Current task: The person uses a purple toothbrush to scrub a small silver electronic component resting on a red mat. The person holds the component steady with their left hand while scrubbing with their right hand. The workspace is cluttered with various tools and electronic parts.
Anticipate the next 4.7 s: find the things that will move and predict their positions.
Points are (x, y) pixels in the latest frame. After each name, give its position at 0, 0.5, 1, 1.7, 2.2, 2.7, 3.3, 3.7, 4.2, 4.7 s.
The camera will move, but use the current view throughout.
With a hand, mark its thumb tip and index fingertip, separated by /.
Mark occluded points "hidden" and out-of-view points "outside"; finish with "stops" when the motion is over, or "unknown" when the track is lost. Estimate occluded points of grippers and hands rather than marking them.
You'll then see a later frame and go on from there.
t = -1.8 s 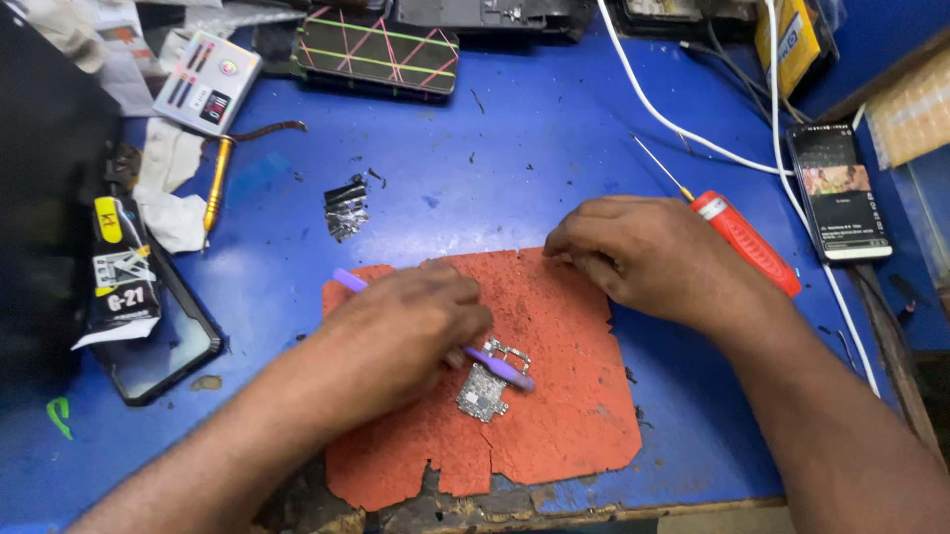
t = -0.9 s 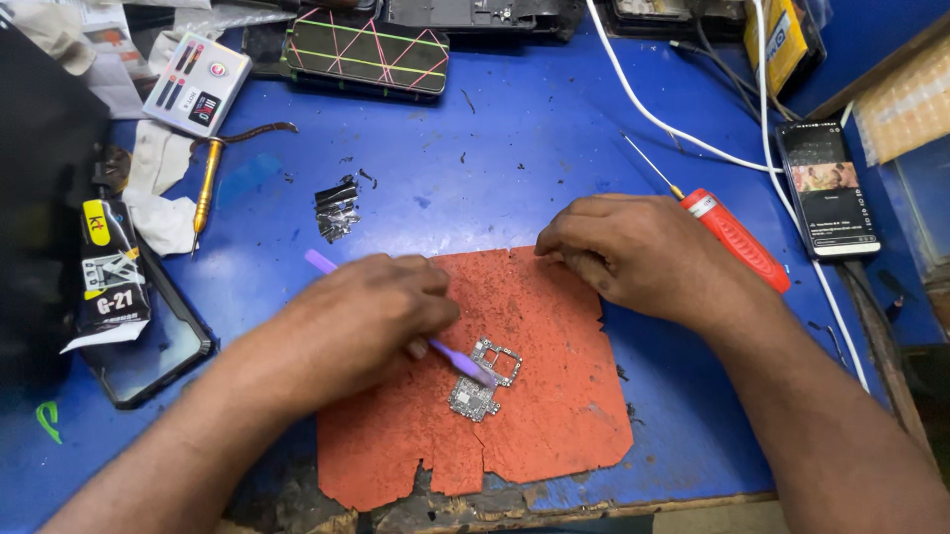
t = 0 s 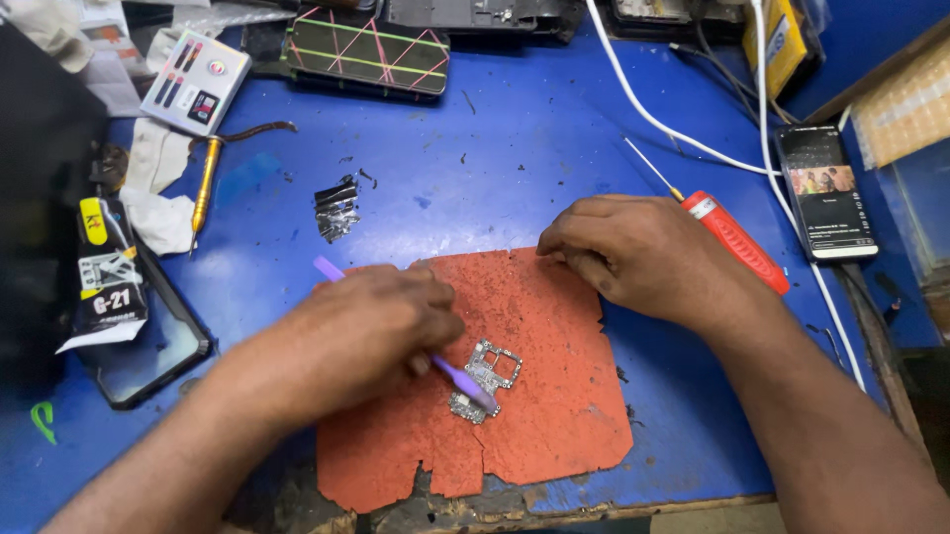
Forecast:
purple toothbrush: (407, 335) (412, 344) (392, 318) (392, 313) (408, 329) (398, 313) (402, 316) (399, 312) (424, 340) (407, 323)
left hand: (424, 373)/(431, 364) (434, 367)/(439, 355) (411, 359)/(417, 347) (415, 349)/(424, 333) (420, 349)/(430, 339) (418, 344)/(423, 335) (423, 354)/(425, 343) (421, 345)/(423, 336) (440, 355)/(442, 349) (424, 357)/(428, 345)
right hand: (561, 262)/(548, 247) (816, 135)/(806, 120) (844, 131)/(822, 123) (842, 160)/(830, 155) (751, 136)/(733, 129) (629, 212)/(603, 210) (628, 220)/(602, 216) stops

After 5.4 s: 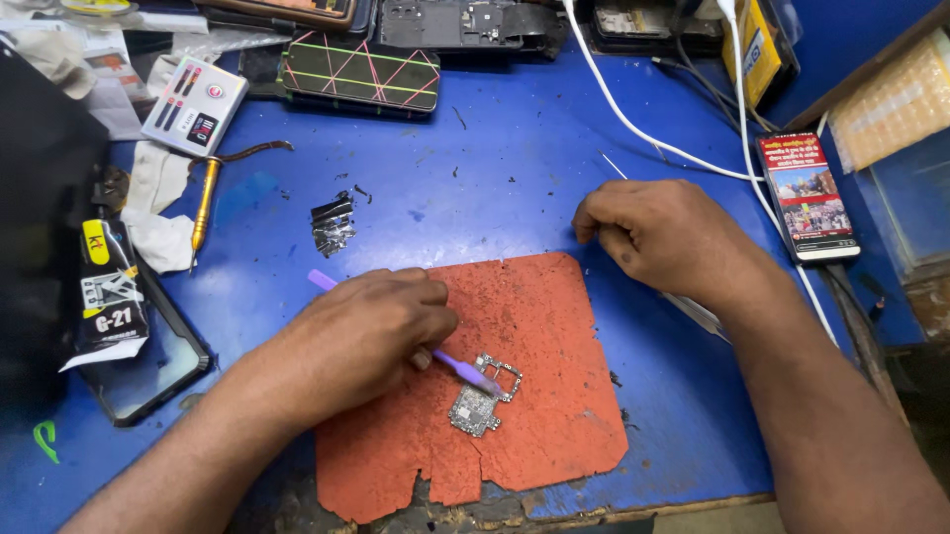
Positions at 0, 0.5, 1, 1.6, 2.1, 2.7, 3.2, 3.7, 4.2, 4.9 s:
purple toothbrush: (405, 334) (418, 344) (407, 336) (421, 352) (399, 330) (412, 347) (397, 328) (413, 346) (402, 332) (412, 344)

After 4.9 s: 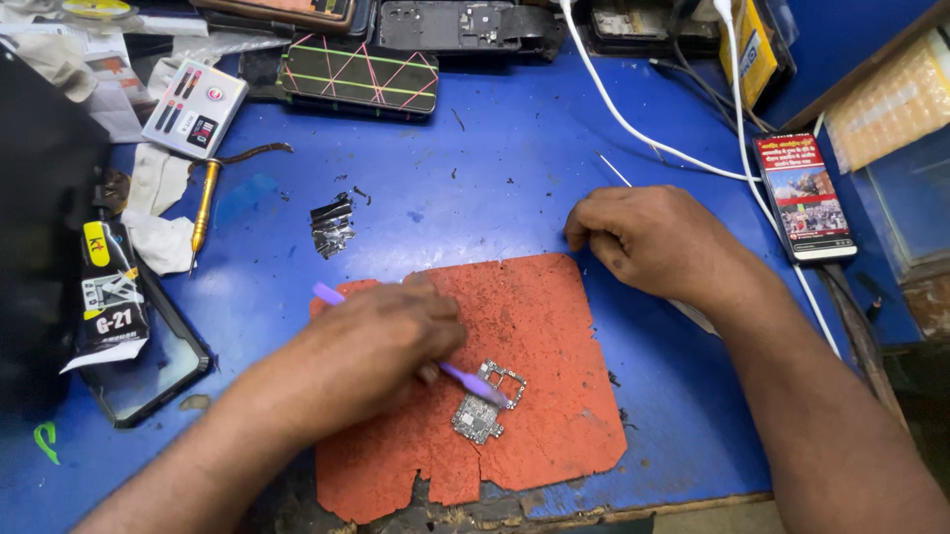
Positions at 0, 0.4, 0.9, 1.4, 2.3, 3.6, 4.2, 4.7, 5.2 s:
purple toothbrush: (411, 346) (415, 352) (393, 328) (413, 351) (416, 354) (409, 343) (419, 355) (409, 342) (411, 348)
left hand: (426, 367)/(431, 360) (425, 377)/(429, 365) (410, 360)/(413, 348) (420, 368)/(427, 363) (426, 375)/(427, 364) (423, 369)/(427, 360) (436, 377)/(440, 371) (428, 368)/(438, 360) (431, 369)/(435, 362)

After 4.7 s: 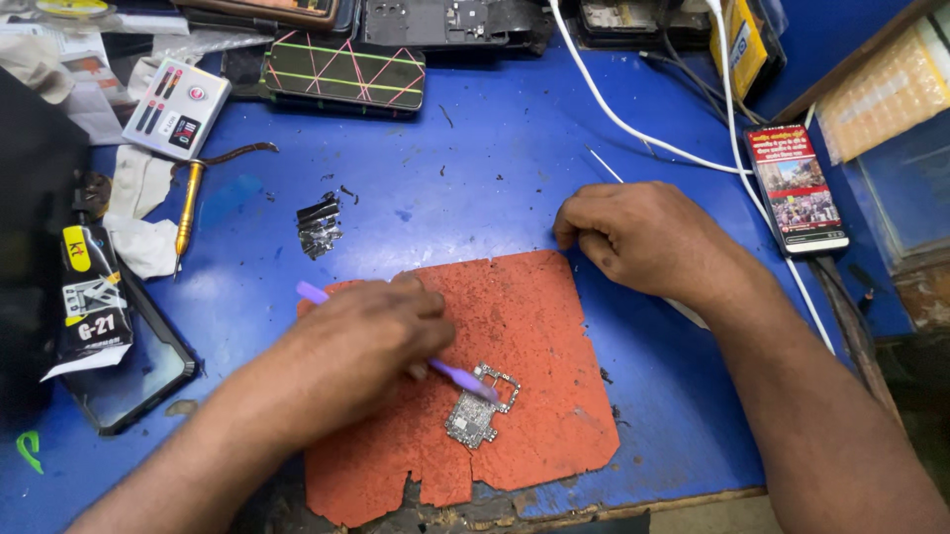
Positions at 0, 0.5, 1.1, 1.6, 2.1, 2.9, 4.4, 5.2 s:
purple toothbrush: (398, 343) (400, 348) (412, 355) (397, 340) (399, 347) (408, 360) (409, 356) (395, 338)
right hand: (583, 237)/(563, 231) (585, 237)/(562, 232) (582, 238)/(562, 232) (790, 127)/(770, 113) (836, 130)/(828, 118) (837, 152)/(824, 141) (854, 145)/(846, 122) (823, 149)/(834, 130)

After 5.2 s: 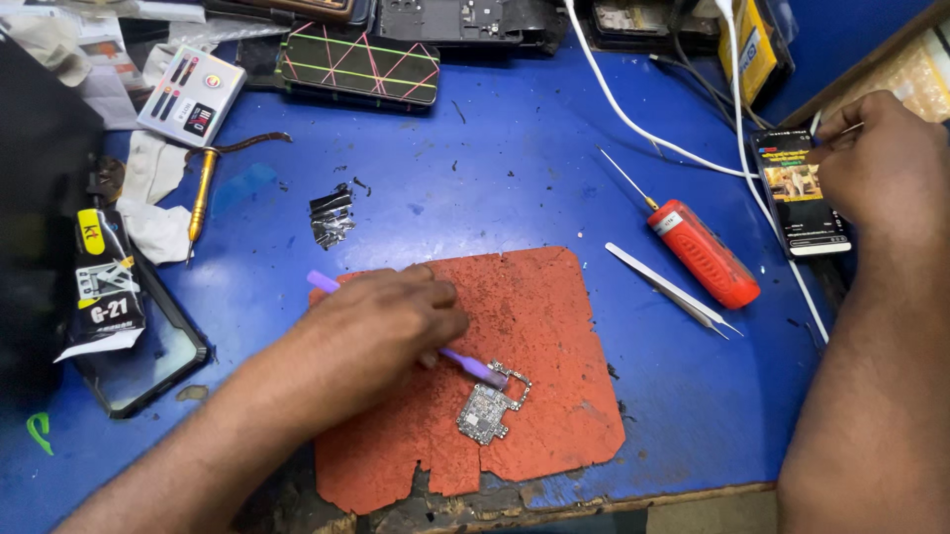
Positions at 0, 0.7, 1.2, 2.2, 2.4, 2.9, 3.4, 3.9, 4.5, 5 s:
purple toothbrush: (407, 329) (414, 338) (401, 330) (411, 340) (417, 345) (423, 355) (408, 335) (420, 355) (417, 348) (412, 344)
left hand: (429, 360)/(441, 350) (438, 360)/(441, 359) (421, 364)/(433, 351) (432, 371)/(447, 361) (435, 375)/(440, 372) (445, 369)/(459, 372) (426, 367)/(445, 356) (434, 366)/(459, 368) (436, 369)/(452, 366) (437, 362)/(443, 364)
right hand: (826, 156)/(838, 138) (844, 162)/(839, 146) (857, 152)/(844, 141) (862, 155)/(848, 145) (872, 154)/(849, 146) (868, 149)/(847, 145) (850, 150)/(833, 146) (830, 175)/(818, 153) (856, 158)/(836, 156) (826, 177)/(822, 164)

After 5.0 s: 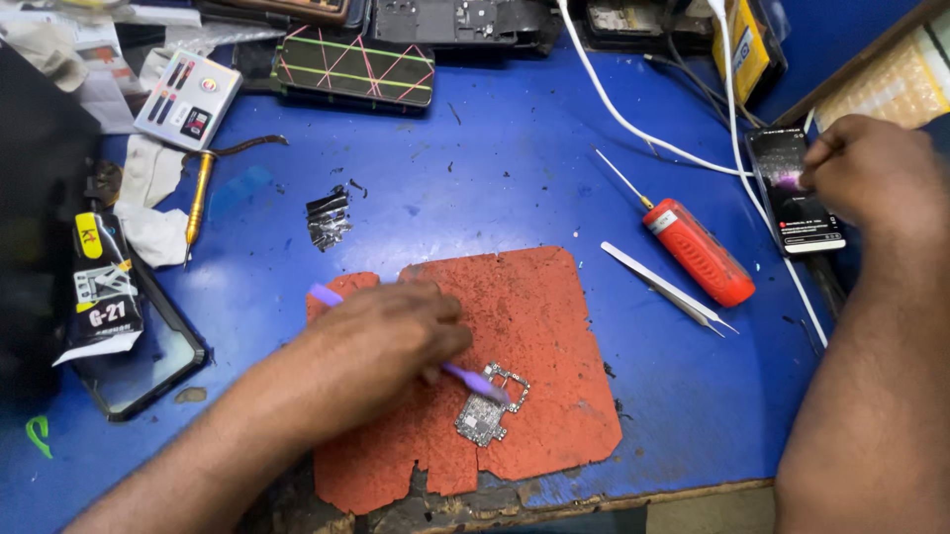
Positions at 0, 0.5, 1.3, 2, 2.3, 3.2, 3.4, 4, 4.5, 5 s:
purple toothbrush: (410, 344) (405, 334) (419, 355) (410, 342) (354, 284) (344, 246) (373, 272) (411, 297) (417, 306) (432, 320)
small silver circuit board: (490, 406) (490, 406) (490, 406) (490, 406) (490, 406) (492, 362) (495, 353) (495, 353) (487, 350) (488, 351)
left hand: (435, 362)/(441, 364) (424, 369)/(438, 358) (435, 362)/(450, 368) (434, 365)/(439, 362) (390, 310)/(388, 296) (372, 256)/(367, 247) (381, 297)/(400, 280) (427, 325)/(429, 316) (431, 326)/(439, 321) (435, 330)/(451, 329)
right hand: (822, 175)/(818, 162) (852, 158)/(828, 155) (842, 155)/(826, 159) (569, 212)/(533, 211) (481, 288)/(468, 274) (516, 343)/(483, 322) (520, 303)/(504, 293) (517, 301)/(506, 288) (516, 309)/(504, 302) (515, 307)/(504, 300)

